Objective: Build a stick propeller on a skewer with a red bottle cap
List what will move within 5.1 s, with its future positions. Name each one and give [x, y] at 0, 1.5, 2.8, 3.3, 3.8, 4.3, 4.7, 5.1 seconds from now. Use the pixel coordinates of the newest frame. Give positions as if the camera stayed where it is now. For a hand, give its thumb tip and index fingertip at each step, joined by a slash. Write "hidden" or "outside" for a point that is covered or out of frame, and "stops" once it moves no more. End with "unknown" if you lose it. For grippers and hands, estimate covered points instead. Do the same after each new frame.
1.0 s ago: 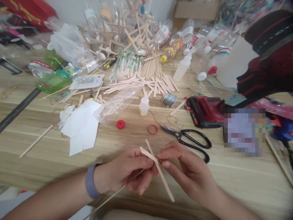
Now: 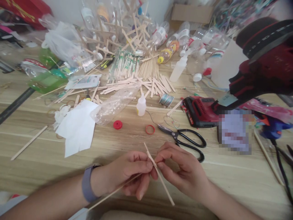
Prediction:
left hand: [156, 164]/[154, 180] [156, 162]/[153, 180] [156, 160]/[154, 176] [155, 160]/[154, 175] [155, 161]/[154, 178] [154, 161]/[154, 179] [155, 161]/[154, 178] [153, 157]/[152, 174]

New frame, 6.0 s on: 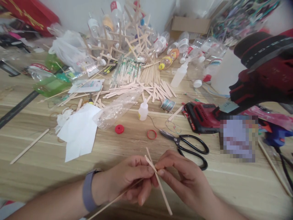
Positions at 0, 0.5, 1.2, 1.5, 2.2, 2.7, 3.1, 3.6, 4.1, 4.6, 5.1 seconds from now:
left hand: [157, 167]/[155, 188] [158, 165]/[156, 186] [158, 165]/[156, 185] [158, 163]/[157, 181] [159, 163]/[157, 183] [160, 164]/[158, 181] stops
right hand: [158, 169]/[155, 176] [158, 166]/[157, 175] [159, 165]/[158, 176] [160, 163]/[156, 170] [160, 164]/[158, 173] [161, 163]/[159, 174] [161, 164]/[159, 174] [161, 163]/[159, 174] [164, 161]/[162, 169] [162, 164]/[157, 169] [163, 161]/[161, 171]

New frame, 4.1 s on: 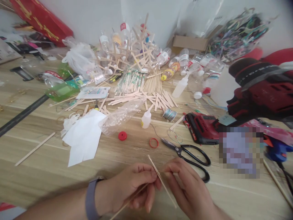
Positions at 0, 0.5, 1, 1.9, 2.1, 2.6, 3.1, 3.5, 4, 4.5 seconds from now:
left hand: [160, 172]/[160, 188] [161, 172]/[160, 189] [161, 172]/[159, 189] [161, 176]/[160, 194] [161, 177]/[159, 194] [160, 178]/[160, 195] [161, 177]/[159, 192] [161, 175]/[159, 192] [160, 173]/[159, 191] [156, 177]/[158, 191]
right hand: [166, 171]/[164, 179] [164, 173]/[159, 178] [165, 170]/[163, 181] [163, 175]/[160, 183] [163, 176]/[160, 185] [163, 176]/[161, 185] [163, 176]/[161, 186] [162, 175]/[160, 184] [162, 174]/[159, 182] [164, 174]/[159, 180]

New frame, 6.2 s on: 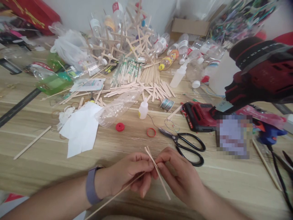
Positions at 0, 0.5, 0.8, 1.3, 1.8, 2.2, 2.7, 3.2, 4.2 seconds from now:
wooden stick propeller on a skewer: [154, 164] [150, 160] [148, 155] [175, 163] [191, 161] [216, 156] hidden hidden [179, 144]
red bottle cap: [120, 127] [120, 127] [120, 127] [120, 127] [123, 128] [124, 128] [131, 136] [135, 143] [158, 156]
left hand: [158, 163]/[155, 180] [150, 158]/[145, 183] [149, 157]/[144, 184] [186, 175]/[187, 190] [126, 131]/[124, 129] [124, 131]/[122, 130] [129, 139]/[133, 131] [136, 148]/[137, 138] [153, 158]/[156, 148]
right hand: [159, 162]/[158, 171] [163, 152]/[161, 161] [157, 161]/[158, 174] outside/[146, 214] [177, 175]/[165, 183] [201, 168]/[188, 174] unknown

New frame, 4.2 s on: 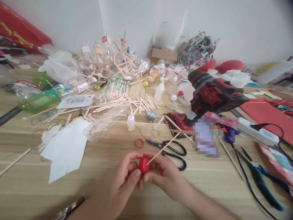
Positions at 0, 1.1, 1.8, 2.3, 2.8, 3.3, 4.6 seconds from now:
wooden stick propeller on a skewer: [161, 150] [155, 146] [150, 152] [152, 154] [152, 155] [148, 157] [138, 141]
red bottle cap: [144, 164] [164, 136] [158, 141] [159, 144] [158, 147] [155, 151] [137, 144]
red plastic ring: [139, 143] [139, 143] [139, 143] [139, 143] [141, 148] [144, 153] [143, 153]
spool of multicolored thread: [152, 116] [152, 116] [152, 116] [152, 116] [152, 116] [152, 116] [158, 125]
left hand: [140, 167]/[143, 158] [143, 165]/[141, 172] [144, 165]/[143, 173] [143, 168]/[144, 180] unknown
right hand: [142, 178]/[137, 158] [163, 140]/[155, 141] [149, 153]/[151, 161] [149, 155]/[150, 161] [148, 157]/[149, 166] [143, 162]/[144, 169] [175, 130]/[168, 129]

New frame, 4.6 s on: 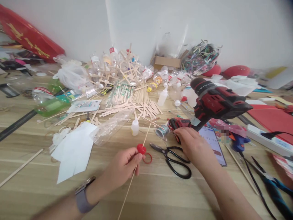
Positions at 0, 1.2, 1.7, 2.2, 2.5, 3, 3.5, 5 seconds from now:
red bottle cap: [141, 149] [146, 136] stops
spool of multicolored thread: [162, 131] [167, 129] stops
small glue bottle with yellow label: [135, 127] [135, 127] [135, 127] [135, 127] [135, 127] [135, 127] [135, 127] [136, 121]
right hand: [179, 136]/[172, 134] [151, 160]/[152, 163] [147, 160]/[149, 163] [171, 140]/[169, 140] [174, 137]/[175, 135] [172, 138]/[169, 137] [172, 138]/[167, 136] [149, 165]/[145, 172]

